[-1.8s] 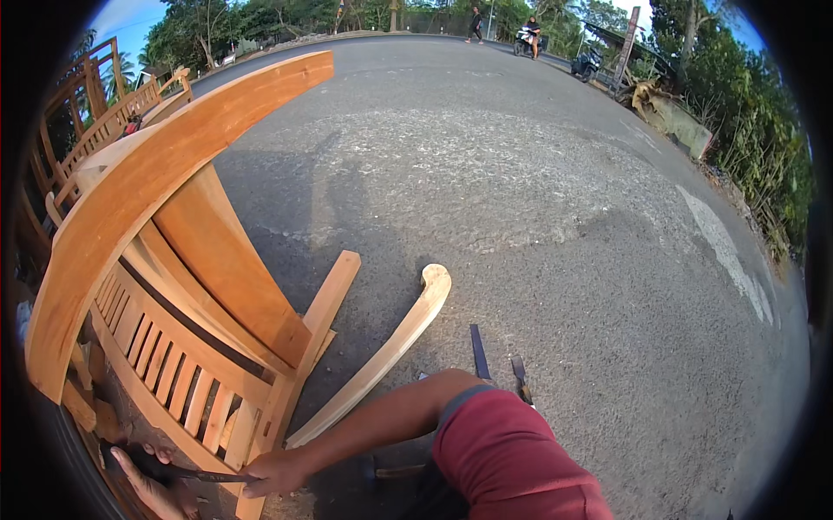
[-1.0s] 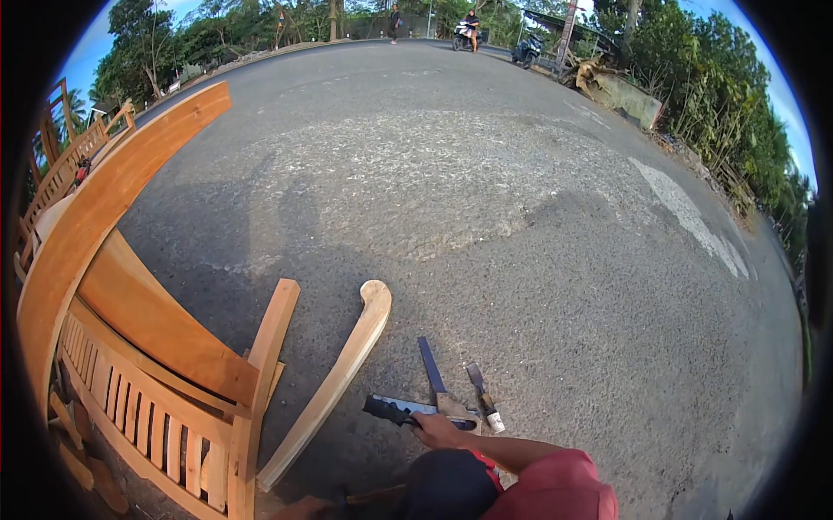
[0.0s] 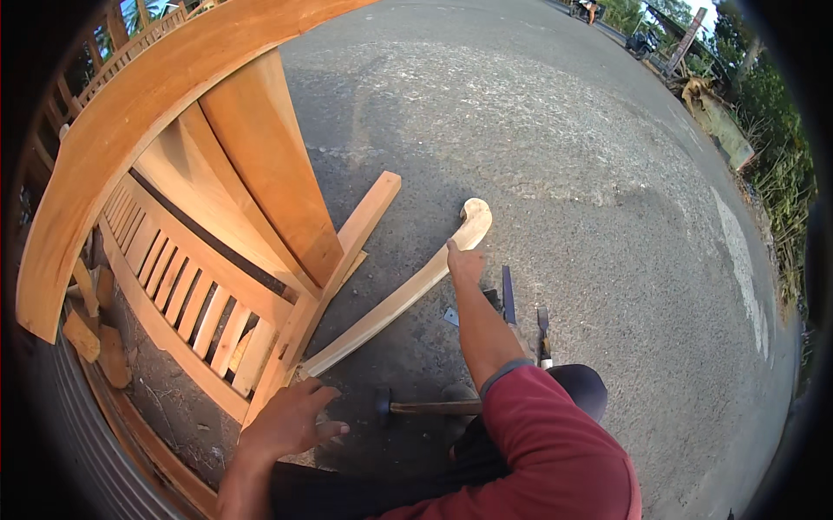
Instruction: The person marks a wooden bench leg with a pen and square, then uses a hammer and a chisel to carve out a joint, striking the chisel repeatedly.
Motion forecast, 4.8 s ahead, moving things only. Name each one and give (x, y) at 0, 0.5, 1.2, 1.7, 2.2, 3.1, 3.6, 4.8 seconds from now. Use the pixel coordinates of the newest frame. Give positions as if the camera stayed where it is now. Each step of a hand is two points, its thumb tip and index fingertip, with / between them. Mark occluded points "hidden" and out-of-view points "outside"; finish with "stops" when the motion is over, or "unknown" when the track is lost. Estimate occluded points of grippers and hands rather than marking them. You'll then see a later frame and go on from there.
curved wooden bench piece with scroll end: (406, 295) (403, 308) (416, 263) (322, 132) (148, 438) (138, 415) (139, 413) (119, 404)
left hand: (351, 432)/(336, 397) (339, 434)/(323, 403) (343, 413)/(322, 366) (350, 407)/(307, 364) unknown
right hand: (452, 241)/(479, 252) (418, 278)/(458, 280) (474, 222)/(439, 184) (275, 153)/(233, 151) (184, 507)/(127, 415) (307, 348)/(299, 347) (306, 352)/(302, 350) (312, 354)/(306, 354)

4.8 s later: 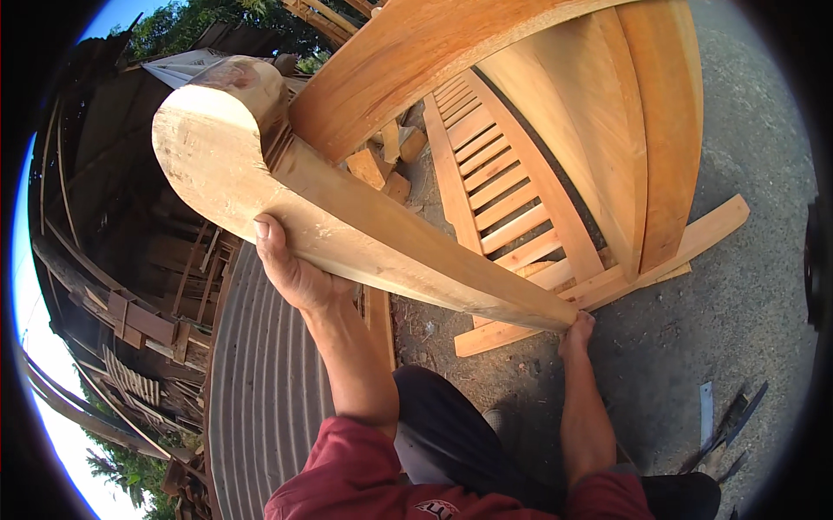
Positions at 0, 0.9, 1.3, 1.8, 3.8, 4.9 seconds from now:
curved wooden bench piece with scroll end: (364, 240) (396, 266) (410, 274) (344, 238) (338, 237) (334, 227)
left hand: (252, 227)/(262, 181) (216, 216)/(246, 162) (216, 207)/(250, 147) (227, 243)/(242, 168) (269, 217)/(285, 173) (258, 220)/(280, 182)

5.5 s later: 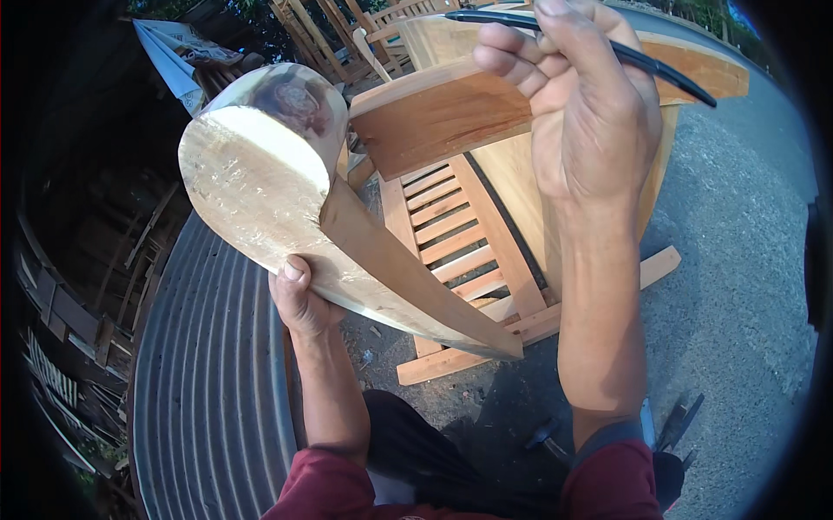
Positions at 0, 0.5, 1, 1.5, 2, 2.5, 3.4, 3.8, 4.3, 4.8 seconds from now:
curved wooden bench piece with scroll end: (358, 266) (289, 339) (274, 336) (278, 335) (274, 336) (270, 335) (272, 327) (274, 330) (271, 330) (266, 326)
black pen: (592, 44) (390, 325) (343, 386) (336, 380) (332, 383) (321, 380) (330, 363) (318, 379) (322, 369) (315, 375)
left hand: (288, 260)/(305, 206) (263, 315)/(269, 272) (268, 335)/(269, 300) (263, 319)/(267, 296) (268, 323)/(272, 296) (266, 327)/(267, 299) (269, 316)/(275, 289) (267, 319)/(274, 290) (264, 318)/(271, 288) (259, 322)/(268, 285)
right hand: (552, 10)/(534, 16) (346, 332)/(338, 319) (298, 383)/(284, 371) (292, 382)/(283, 371) (286, 384)/(278, 374) (282, 383)/(273, 372) (292, 368)/(283, 357) (282, 383)/(270, 374) (288, 370)/(274, 360) (284, 375)/(268, 365)

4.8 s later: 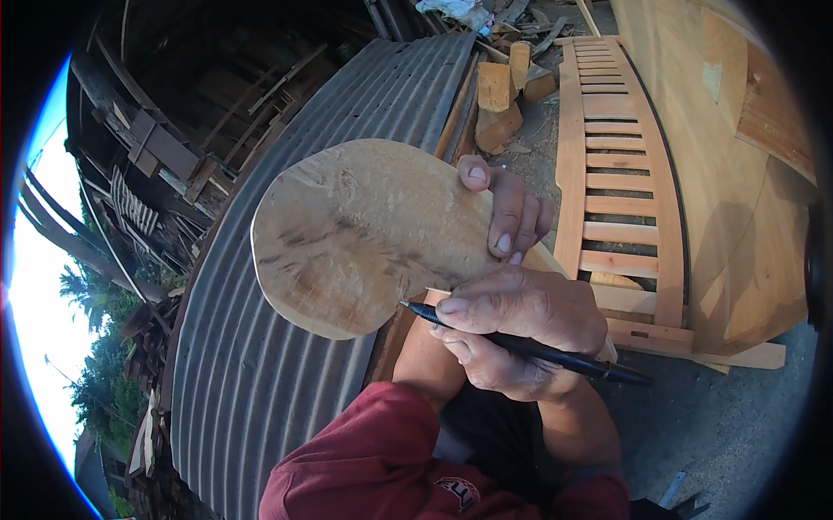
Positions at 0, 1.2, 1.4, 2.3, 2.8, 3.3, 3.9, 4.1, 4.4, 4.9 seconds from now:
curved wooden bench piece with scroll end: (449, 231) (463, 220) (456, 225) (664, 388) hidden (722, 464) (704, 452) (698, 448) (705, 463) (701, 467)
carving knife with black wrapped handle: hidden hidden hidden outside outside (677, 517) outside stops
black pen: (523, 346) (543, 328) (549, 326) (647, 390) (716, 451) outside outside outside outside outside
metal try square: (672, 490) (672, 490) (672, 490) (672, 490) (672, 490) (672, 490) (672, 490) (672, 490) (672, 490) (653, 517)
right hand: (463, 321)/(454, 306) (482, 301)/(475, 279) (482, 308)/(481, 284) (609, 410)/(650, 353) (713, 447)/(741, 429) outside outside outside outside outside

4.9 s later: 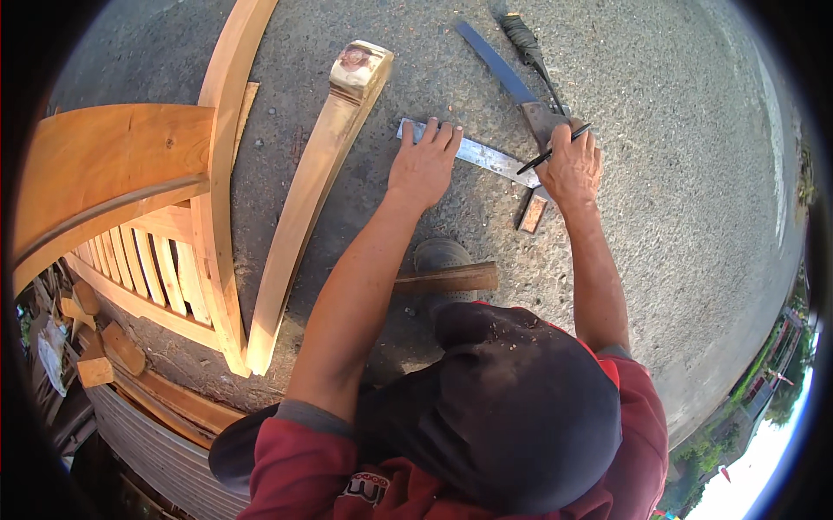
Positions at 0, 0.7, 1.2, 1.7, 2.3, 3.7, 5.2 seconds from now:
curved wooden bench piece with scroll end: (310, 188) (310, 188) (296, 222) (313, 215) (305, 225) (293, 246) (294, 242)
black pen: (553, 149) (452, 205) (392, 160) (393, 163) (393, 162) (418, 150) (391, 159)
metal try square: (484, 156) (381, 140) (348, 105) (361, 107) (365, 106) (364, 100) (362, 93)
hand saw with wooden handle: (526, 100) (499, 108) stops
left hand: (447, 154)/(459, 129) (288, 130)/(301, 91) (384, 187)/(352, 115) (387, 179)/(372, 113) (388, 176)/(370, 112) (392, 178)/(373, 112) (395, 176)/(379, 116)
right hand: (549, 164)/(559, 144) (433, 181)/(430, 178) (379, 148)/(378, 144) (382, 150)/(381, 144) (383, 149)/(383, 147) (384, 128)/(379, 111) (368, 137)/(377, 131)

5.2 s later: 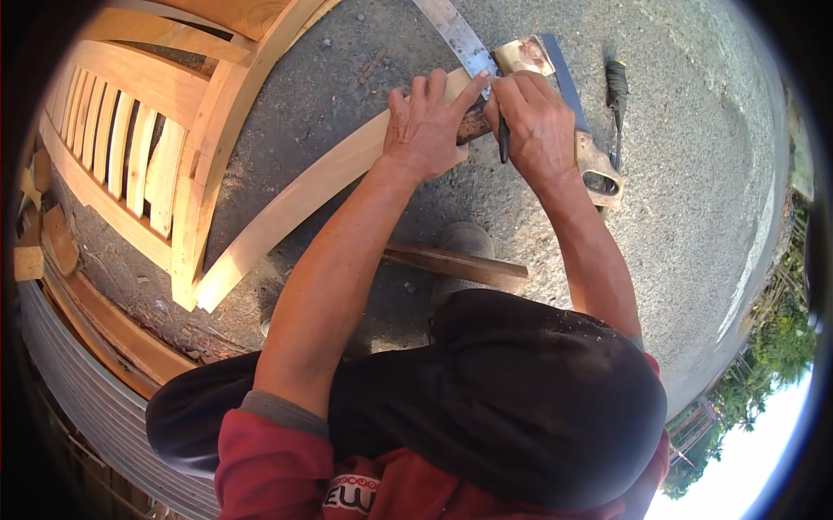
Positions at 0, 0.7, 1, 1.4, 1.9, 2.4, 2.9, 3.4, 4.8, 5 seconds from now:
curved wooden bench piece with scroll end: (338, 166) (357, 154) (365, 146) (365, 173) (363, 179) (362, 183) (364, 180) (365, 179) (350, 184) (281, 195)
black pen: (502, 130) (543, 168) (601, 274) (651, 237) (540, 69) (531, 71) (535, 74) (536, 76) (571, 96) (546, 157)
metal try square: (471, 52) (478, 81) (578, 188) (539, 212) stops
left hand: (463, 145)/(484, 82) (478, 173)/(470, 130) (411, 154)/(396, 108) (388, 178)/(389, 140) (398, 187)/(394, 146) (396, 185)/(396, 143) (395, 182)/(395, 144) (395, 181)/(395, 144) (353, 218)/(348, 155) (311, 216)/(322, 150)
right hand: (490, 97)/(505, 97) (522, 149)/(528, 137) (592, 256)/(596, 246) (637, 210)/(628, 184) (512, 106)/(511, 108) (509, 105)/(511, 109) (511, 112)/(511, 113) (510, 108)/(510, 111) (532, 93)/(524, 86) (510, 149)/(508, 134)

